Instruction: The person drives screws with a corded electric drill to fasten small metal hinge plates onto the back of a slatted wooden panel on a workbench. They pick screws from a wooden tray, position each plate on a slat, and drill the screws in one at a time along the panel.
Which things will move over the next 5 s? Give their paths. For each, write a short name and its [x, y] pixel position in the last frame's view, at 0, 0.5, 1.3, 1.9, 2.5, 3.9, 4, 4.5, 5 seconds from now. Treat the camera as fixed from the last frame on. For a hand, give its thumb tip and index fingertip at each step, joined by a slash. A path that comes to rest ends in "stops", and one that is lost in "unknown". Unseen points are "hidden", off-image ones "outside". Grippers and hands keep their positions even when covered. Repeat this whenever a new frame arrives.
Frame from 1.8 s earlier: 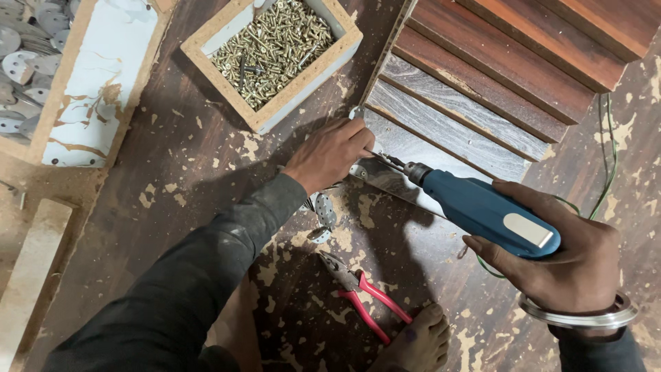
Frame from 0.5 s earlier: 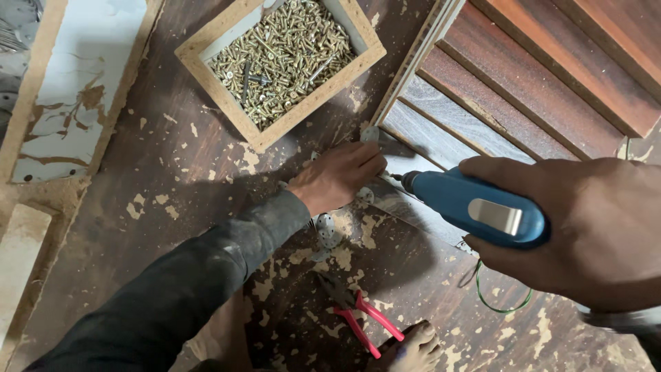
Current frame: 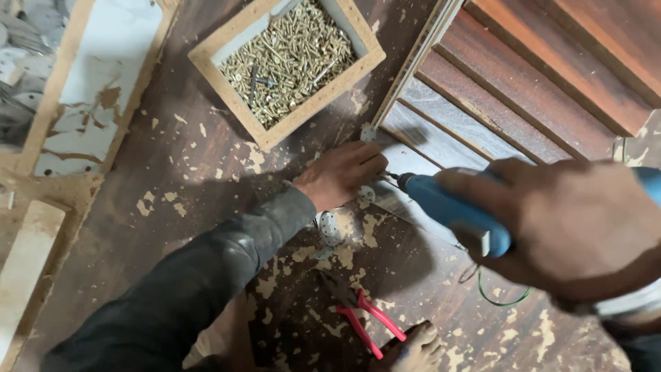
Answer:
blue corded electric drill: [454, 209] [443, 204] [476, 216] [507, 266] [493, 264] [491, 248] [485, 239] [483, 224] [480, 218]
left hand: [378, 176]/[380, 164] [373, 174]/[378, 165] [348, 159]/[360, 151] [383, 152]/[393, 146] [386, 144]/[390, 141] [383, 166]/[392, 168] [371, 174]/[388, 166] [370, 171]/[388, 161] [373, 179]/[392, 165]
right hand: [456, 240]/[434, 171] [468, 238]/[442, 175] [472, 253]/[482, 185] [494, 293]/[532, 245] [479, 290]/[521, 243] [486, 275]/[517, 220] [478, 266]/[509, 208] [478, 252]/[505, 194] [477, 254]/[499, 186]

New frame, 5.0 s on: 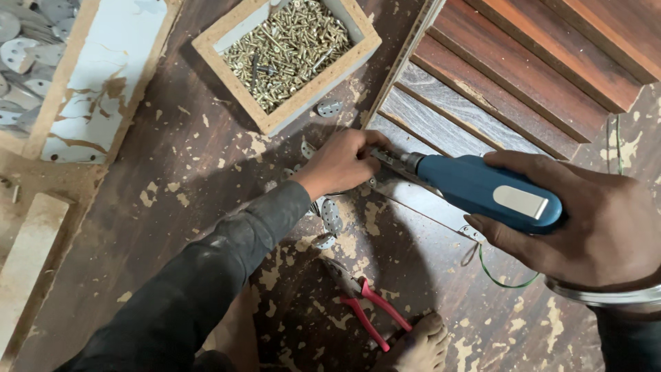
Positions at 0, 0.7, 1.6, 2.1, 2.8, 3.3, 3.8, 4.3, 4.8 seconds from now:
blue corded electric drill: [480, 190] [453, 173] [436, 198] [448, 201] [510, 272] [516, 284] [517, 284] [497, 281] [464, 241]
left hand: [373, 166]/[391, 153] [375, 146]/[379, 139] [379, 164]/[372, 135] [368, 165]/[369, 139] [412, 145]/[419, 145] [434, 157]/[433, 169] [437, 160]/[437, 173] [421, 137]/[413, 160] [310, 61]/[310, 45]
right hand: [479, 225]/[497, 157] [446, 211]/[454, 142] [446, 241]/[425, 181] [465, 237]/[434, 170] [503, 298]/[540, 257] [508, 311]/[543, 271] [513, 310]/[544, 271] [496, 305]/[525, 268] [465, 258]/[491, 223]

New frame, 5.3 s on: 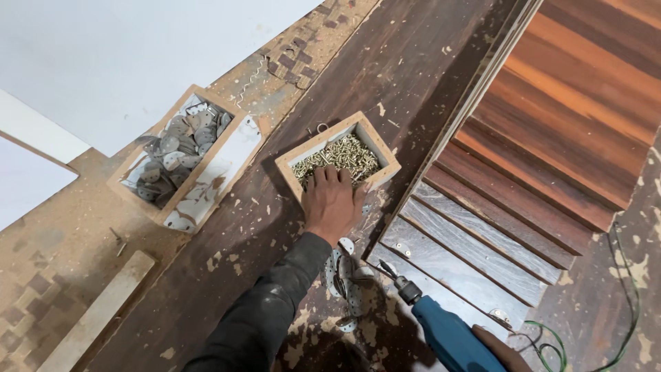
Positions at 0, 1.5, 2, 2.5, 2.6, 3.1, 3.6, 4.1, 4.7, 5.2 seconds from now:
blue corded electric drill: [452, 337] outside outside outside outside outside outside outside outside outside
half-round metal hinge plate: [361, 209] [361, 209] [361, 209] [361, 209] [361, 209] hidden hidden hidden [535, 303] [519, 295]
small brass screw: hidden hidden hidden [446, 280] [451, 278] [438, 265] [449, 274] [456, 285] [546, 302] [547, 301]
left hand: [364, 187]/[343, 182] [447, 243]/[446, 243] [457, 264]/[460, 274] [449, 275]/[448, 281] [452, 268]/[451, 279] [353, 221]/[371, 201] [355, 215]/[363, 203] [344, 219]/[347, 213] [526, 305]/[520, 300] [499, 290]/[503, 288]
right hand: [465, 349]/[484, 317] outside outside outside outside outside outside outside outside outside

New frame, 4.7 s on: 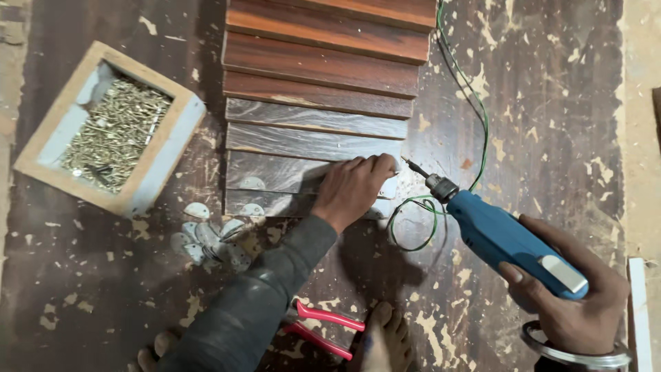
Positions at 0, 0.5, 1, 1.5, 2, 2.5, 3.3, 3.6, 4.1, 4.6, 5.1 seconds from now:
blue corded electric drill: [506, 240] [508, 219] [493, 201] [492, 200] [477, 188] [474, 172] [445, 185] [439, 181] [464, 183] [433, 231] [441, 237]
half-round metal hinge plate: [393, 165] [387, 162] [387, 164] [387, 165] [374, 163] [377, 165] hidden hidden [370, 159] stops
small brass screw: [404, 159] [404, 158] [395, 159] [392, 160] [378, 156] [378, 158] hidden hidden hidden hidden hidden
left hand: [390, 171]/[383, 169] [369, 168]/[372, 164] [361, 169]/[373, 162] [370, 169]/[374, 161] [352, 168]/[360, 158] [349, 167]/[362, 157] [367, 178]/[366, 164] [368, 176]/[363, 171] [355, 166]/[351, 161] [348, 164]/[363, 169] [351, 166]/[362, 169]
right hand: [507, 267]/[528, 225] [511, 243]/[521, 199] [495, 220]/[499, 176] [499, 224]/[502, 180] [478, 210]/[482, 163] [476, 196]/[472, 146] [451, 208]/[436, 153] [441, 207]/[413, 155] [464, 212]/[460, 155] [448, 252]/[449, 211] [437, 242]/[452, 204]

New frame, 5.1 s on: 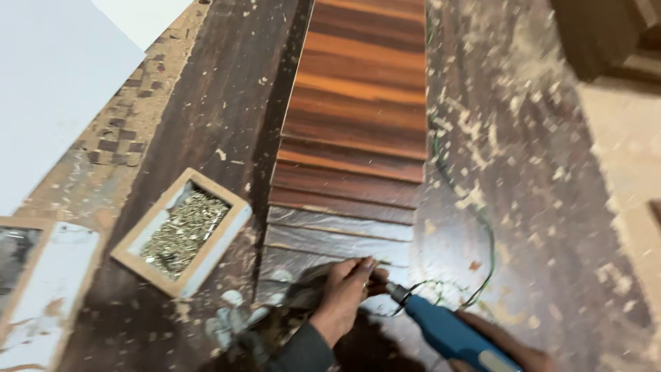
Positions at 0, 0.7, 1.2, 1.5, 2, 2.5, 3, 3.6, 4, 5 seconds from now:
blue corded electric drill: [452, 337] [466, 333] [454, 275] [445, 270] [408, 257] [419, 265] [448, 347] [442, 357] [436, 351] [424, 348]
left hand: [367, 263]/[376, 267] [368, 261]/[372, 265] [371, 261]/[386, 252] [363, 265]/[384, 251] [345, 233]/[359, 232] [353, 226]/[362, 236] [361, 269]/[364, 277] [354, 270]/[365, 283] [342, 267]/[356, 280] [298, 320]/[290, 340]
right hand: [448, 342]/[460, 304] [475, 356]/[478, 317] [458, 298]/[457, 258] [443, 290]/[445, 249] [422, 272]/[424, 251] [430, 278]/[412, 244] outside/[459, 327] outside/[454, 334] outside/[448, 329] [431, 371]/[433, 324]

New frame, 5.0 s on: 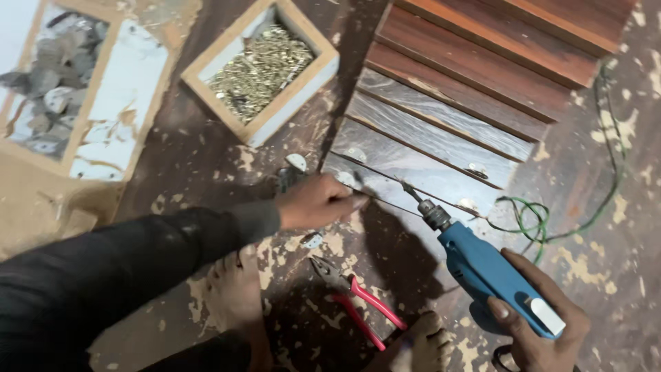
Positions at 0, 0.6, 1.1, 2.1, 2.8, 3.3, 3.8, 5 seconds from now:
blue corded electric drill: [493, 275] [462, 269] [482, 256] [481, 170] [464, 142] [514, 102] [436, 132] [506, 117]
half-round metal hinge plate: hidden hidden [357, 157] [369, 127] [374, 124] [381, 133] [379, 133] hidden
left hand: [359, 205]/[343, 219] [319, 219]/[315, 186] [359, 158]/[338, 153] [372, 127]/[367, 118] [365, 128]/[369, 118] [370, 134]/[372, 128] [367, 134]/[371, 127] [357, 83]/[362, 88]
right hand: [496, 299]/[512, 256] [468, 293]/[482, 254] [487, 280]/[506, 239] [479, 190]/[492, 144] [459, 166]/[465, 108] [503, 125]/[490, 89] [441, 158]/[442, 111] [500, 148]/[508, 88]

